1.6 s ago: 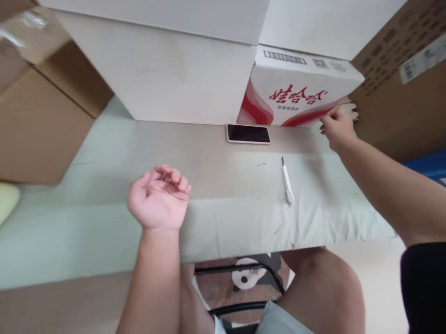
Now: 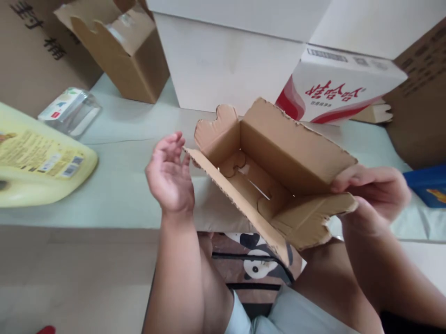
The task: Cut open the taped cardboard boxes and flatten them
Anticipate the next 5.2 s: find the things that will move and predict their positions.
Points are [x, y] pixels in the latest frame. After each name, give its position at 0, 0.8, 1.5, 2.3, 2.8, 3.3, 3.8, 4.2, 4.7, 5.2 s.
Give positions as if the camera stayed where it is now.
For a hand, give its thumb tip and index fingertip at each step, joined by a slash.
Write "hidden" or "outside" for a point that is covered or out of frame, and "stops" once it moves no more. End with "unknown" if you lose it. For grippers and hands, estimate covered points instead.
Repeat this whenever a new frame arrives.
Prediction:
small brown cardboard box: [268, 176] [245, 189] [244, 191] [217, 155] [255, 134] [239, 167] [221, 184] [218, 177] [229, 178] [234, 181]
white utility knife: [325, 165] [325, 165] [325, 165] [325, 165] [325, 165] [325, 165] [325, 165] [318, 167] [360, 163] [394, 208]
right hand: [343, 197]/[341, 184] [343, 196]/[325, 189] [339, 195]/[316, 191] [327, 188]/[295, 186] [343, 194]/[324, 171] [333, 185]/[317, 179] [321, 174]/[314, 175] [314, 178]/[313, 169] [358, 180]/[347, 161] [379, 208]/[369, 208]

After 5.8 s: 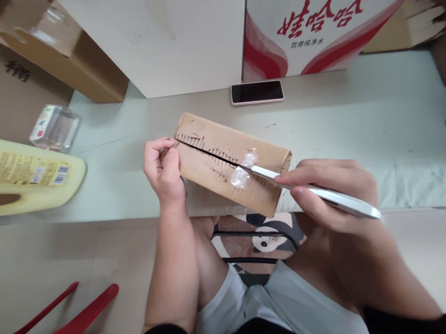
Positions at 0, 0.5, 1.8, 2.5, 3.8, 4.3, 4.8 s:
small brown cardboard box: [230, 164] [229, 163] [241, 102] [259, 120] [247, 156] [246, 170] [257, 184]
white utility knife: [314, 191] [368, 154] hidden hidden hidden hidden [282, 131]
left hand: [173, 151]/[172, 148] [168, 150]/[171, 147] [172, 140]/[175, 142] [186, 143]/[171, 119] unknown
right hand: [289, 187]/[274, 194] [300, 179]/[289, 165] [288, 155]/[269, 155] [275, 161]/[279, 143] [316, 144]/[302, 152] [316, 148]/[288, 155] [302, 150]/[294, 152]

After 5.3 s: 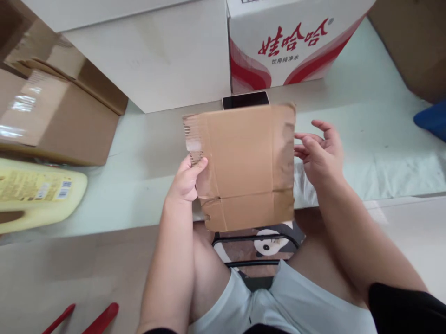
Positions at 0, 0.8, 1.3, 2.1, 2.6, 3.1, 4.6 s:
small brown cardboard box: [242, 167] [352, 130] outside hidden hidden hidden hidden
small brown cardboard box: [56, 119] [56, 119] [56, 119] [56, 119] [56, 119] [187, 193] [235, 163]
left hand: [207, 157]/[205, 151] [208, 145]/[211, 147] [205, 145]/[206, 148] [118, 172]/[118, 174] [90, 187]/[96, 190] unknown
right hand: [301, 137]/[312, 126] [364, 191]/[371, 193] [375, 82]/[385, 87] [149, 148]/[144, 145] [24, 158]/[17, 154] [200, 209]/[188, 222] [301, 166]/[270, 166]

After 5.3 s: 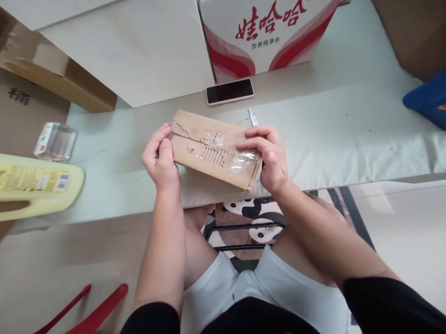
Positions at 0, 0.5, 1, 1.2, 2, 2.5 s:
small brown cardboard box: [215, 150] [212, 157] [199, 134] [171, 110] [213, 145] [216, 158]
left hand: [166, 140]/[170, 130] [168, 142]/[174, 126] [141, 145]/[143, 134] [144, 137]/[153, 134] [149, 132]/[151, 125] [163, 137]/[160, 128]
right hand: [266, 147]/[238, 152] [258, 150]/[236, 150] [253, 138]/[241, 132] [222, 156]/[212, 144] [241, 146]/[237, 144] [254, 145]/[256, 136]

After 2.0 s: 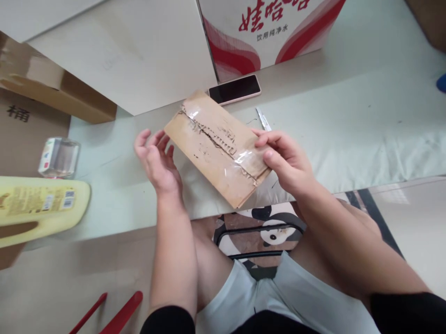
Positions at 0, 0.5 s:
small brown cardboard box: [220, 148] [218, 162]
left hand: [153, 143]/[155, 134] [169, 148]/[165, 138]
right hand: [260, 154]/[253, 151] [267, 147]/[267, 137]

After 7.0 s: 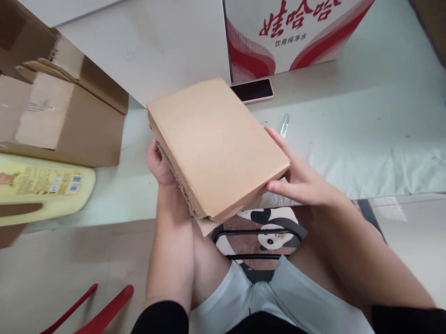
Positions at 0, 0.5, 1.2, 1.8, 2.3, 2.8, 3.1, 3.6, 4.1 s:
small brown cardboard box: [216, 148] [235, 132] [231, 132] [225, 147] [235, 153] [232, 150] [214, 123] [406, 91] outside
right hand: [264, 189]/[259, 126] [253, 169]/[282, 109] [286, 140]/[281, 123] [290, 142]/[290, 122] [288, 144]/[277, 149] [309, 128]/[318, 121] [277, 148]/[274, 147] [394, 171]/[418, 162] [436, 43]/outside

